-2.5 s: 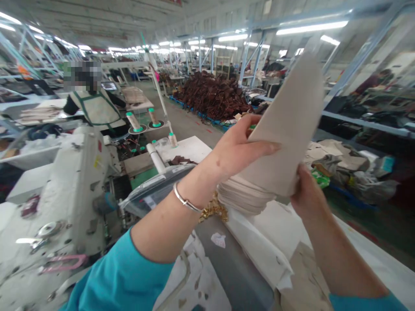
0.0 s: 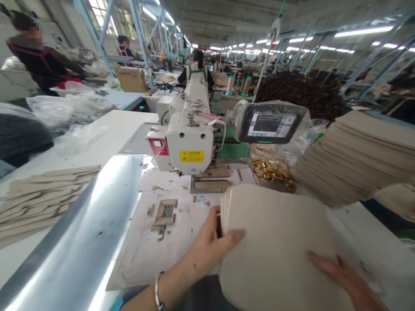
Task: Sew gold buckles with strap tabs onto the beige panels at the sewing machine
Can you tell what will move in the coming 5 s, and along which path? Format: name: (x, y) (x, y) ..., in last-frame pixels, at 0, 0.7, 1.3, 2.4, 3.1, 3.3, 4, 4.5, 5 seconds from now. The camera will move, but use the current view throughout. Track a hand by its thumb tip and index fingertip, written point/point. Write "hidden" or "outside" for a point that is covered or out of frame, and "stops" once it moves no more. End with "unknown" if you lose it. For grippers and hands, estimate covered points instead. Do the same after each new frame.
stack of beige panels: (279, 251) (236, 266) (231, 253) stops
single beige panel: hidden hidden (229, 256) (246, 187) (218, 186) stops
left hand: (242, 232)/(233, 212) (202, 226)/(205, 211) (206, 240)/(216, 238) (224, 248)/(234, 231) (195, 222)/(206, 210) (196, 221)/(205, 210) (200, 221)/(208, 211) stops

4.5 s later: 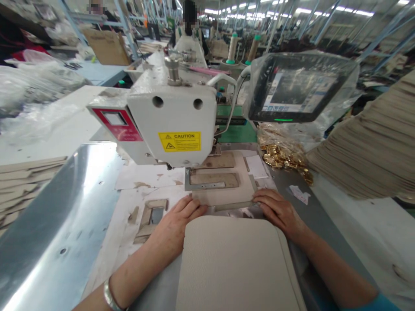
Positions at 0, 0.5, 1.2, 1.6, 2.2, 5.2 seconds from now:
left hand: (203, 226)/(209, 217) (203, 226)/(210, 216) (203, 226)/(210, 215) (202, 226)/(210, 217) (202, 226)/(210, 213) (13, 204)/(27, 203)
right hand: (262, 207)/(253, 202) (262, 205)/(252, 202) (255, 201)/(242, 201) (256, 184)/(247, 174) (244, 189)/(240, 173) (248, 176)/(249, 180)

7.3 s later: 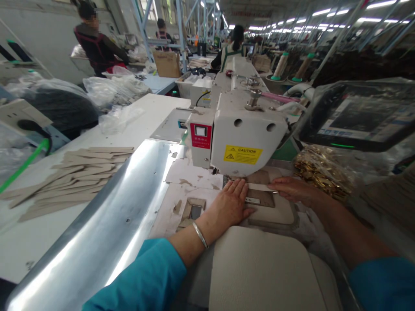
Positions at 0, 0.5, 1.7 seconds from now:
right hand: (264, 185)/(274, 190) (266, 186)/(273, 190) (273, 186)/(280, 185)

